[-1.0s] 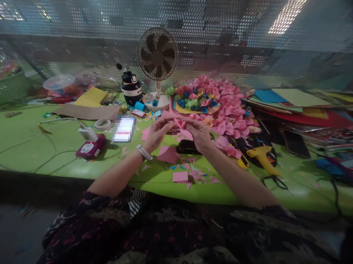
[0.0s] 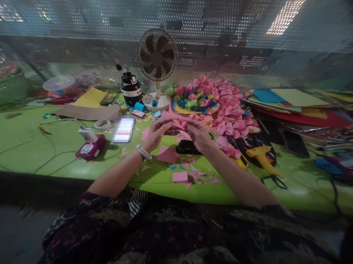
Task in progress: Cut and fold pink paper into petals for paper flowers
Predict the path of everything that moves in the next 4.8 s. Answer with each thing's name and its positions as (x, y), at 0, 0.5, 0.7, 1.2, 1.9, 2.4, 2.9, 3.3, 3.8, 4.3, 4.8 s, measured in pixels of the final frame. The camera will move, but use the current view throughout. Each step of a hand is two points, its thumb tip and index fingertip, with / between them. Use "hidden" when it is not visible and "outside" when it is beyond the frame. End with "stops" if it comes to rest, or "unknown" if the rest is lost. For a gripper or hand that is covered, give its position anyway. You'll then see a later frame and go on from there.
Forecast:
left hand: (174, 122)/(176, 121) (174, 127)/(176, 121) (176, 131)/(179, 124) (175, 125)/(173, 123) (174, 130)/(176, 128) (173, 131)/(177, 128) (175, 131)/(175, 131) (175, 131)/(175, 129) (174, 137)/(177, 131) (173, 130)/(175, 131) (174, 128)/(175, 128)
right hand: (184, 125)/(182, 121) (182, 126)/(179, 123) (181, 128)/(178, 126) (190, 120)/(187, 118) (185, 130)/(181, 128) (186, 130)/(179, 128) (186, 131)/(179, 129) (184, 133)/(179, 134) (181, 137)/(176, 137) (183, 133)/(178, 135) (183, 131)/(180, 130)

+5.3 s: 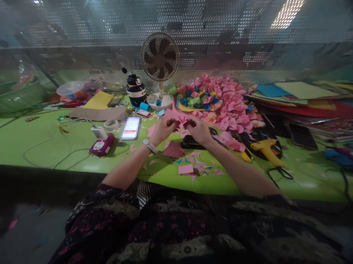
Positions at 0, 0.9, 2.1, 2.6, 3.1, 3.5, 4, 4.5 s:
folded pink paper petal: (181, 122) (178, 124) (178, 135) stops
long pink paper strip: (178, 115) (178, 115) (199, 105) (206, 101) (208, 109) stops
small pink paper rectangle: (186, 169) (186, 169) (186, 169) (186, 169) (183, 163) (185, 145) (187, 141) (180, 126)
left hand: (179, 123)/(178, 124) (173, 129)/(173, 129) (165, 123)/(164, 125) unknown
right hand: (186, 125)/(184, 125) (184, 127)/(182, 128) (205, 107)/(206, 112) (200, 111)/(203, 114) (182, 163)/(179, 161) (190, 143)/(182, 135) (190, 136)/(185, 131) (207, 132)/(212, 126)

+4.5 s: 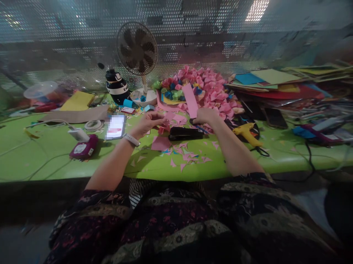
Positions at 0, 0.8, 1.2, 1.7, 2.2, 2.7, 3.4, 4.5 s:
small pink paper rectangle: (164, 119) (159, 107) (156, 105) (152, 103) stops
black-handled scissors: (193, 121) (190, 115) (180, 114) (174, 116) (172, 117) stops
left hand: (169, 121)/(165, 120) (162, 112)/(158, 111) (162, 110)/(156, 111) (158, 106)/(155, 109) (160, 107)/(157, 111) stops
right hand: (193, 123)/(197, 117) (195, 119)/(194, 118) (181, 120)/(184, 115) (168, 124)/(175, 120) (165, 126)/(172, 121) stops

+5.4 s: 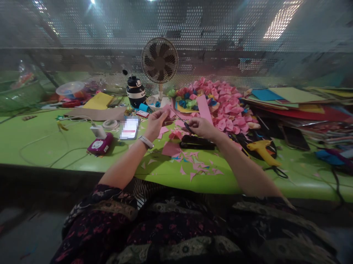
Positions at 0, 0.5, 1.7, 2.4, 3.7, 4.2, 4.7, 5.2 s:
small pink paper rectangle: (167, 111) (169, 111) (170, 112) (171, 122) (169, 123) (168, 121) (172, 122) (177, 126)
black-handled scissors: (186, 125) (186, 124) (186, 124) (186, 131) (188, 131) (197, 127) hidden hidden
left hand: (171, 109)/(167, 115) (173, 111)/(170, 116) (173, 111)/(170, 117) (167, 110)/(176, 113) (163, 113)/(173, 111) (162, 112)/(170, 110) (167, 113)/(176, 111) (170, 114)/(179, 116)
right hand: (179, 131)/(189, 128) (179, 130)/(188, 129) (180, 130)/(187, 129) (178, 134)/(188, 137) (179, 134)/(187, 137) (197, 128)/(200, 129) (184, 127)/(182, 118) (194, 115)/(191, 115)

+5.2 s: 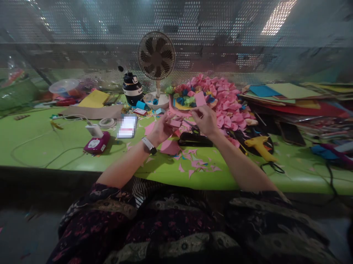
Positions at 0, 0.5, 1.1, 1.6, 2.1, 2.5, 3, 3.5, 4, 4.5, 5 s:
small pink paper rectangle: (175, 123) (174, 123) (178, 123) (175, 125) (181, 115) (182, 116) (183, 116) (183, 119) (177, 119) (178, 118) (184, 119)
left hand: (167, 112)/(177, 113) (167, 112)/(175, 115) (165, 111)/(174, 112) (164, 109)/(174, 110) (177, 115)/(177, 119) (183, 122)/(181, 126) (184, 123)/(184, 124) (182, 122)/(182, 125) (177, 117)/(178, 119) (178, 117)/(180, 119) (186, 120)/(185, 122)
right hand: (192, 112)/(189, 112) (180, 126)/(174, 125) (184, 122)/(183, 121) (176, 127)/(175, 129) (184, 119)/(186, 122) (186, 118)/(188, 120) (188, 116)/(188, 119) (192, 118)/(190, 119) (208, 136)/(207, 133) (208, 113)/(208, 115) (183, 115)/(185, 118)

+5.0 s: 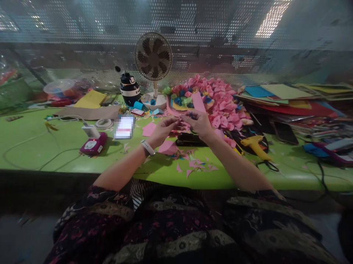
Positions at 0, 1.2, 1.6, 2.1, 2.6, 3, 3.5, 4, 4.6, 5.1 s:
left hand: (183, 121)/(182, 122) (177, 117)/(177, 118) (178, 118)/(178, 119) (178, 118)/(177, 120) (179, 119)/(178, 121) (178, 119)/(178, 121) (179, 120)/(179, 122) (180, 120)/(178, 122) (176, 117)/(173, 121) (176, 116)/(174, 119)
right hand: (180, 116)/(183, 119) (181, 116)/(188, 127) (181, 117)/(189, 128) (181, 118)/(187, 128) (182, 118)/(188, 128) (182, 118)/(190, 128) (182, 119)/(190, 128) (181, 120)/(188, 131) (179, 118)/(181, 128) (177, 124)/(174, 126)

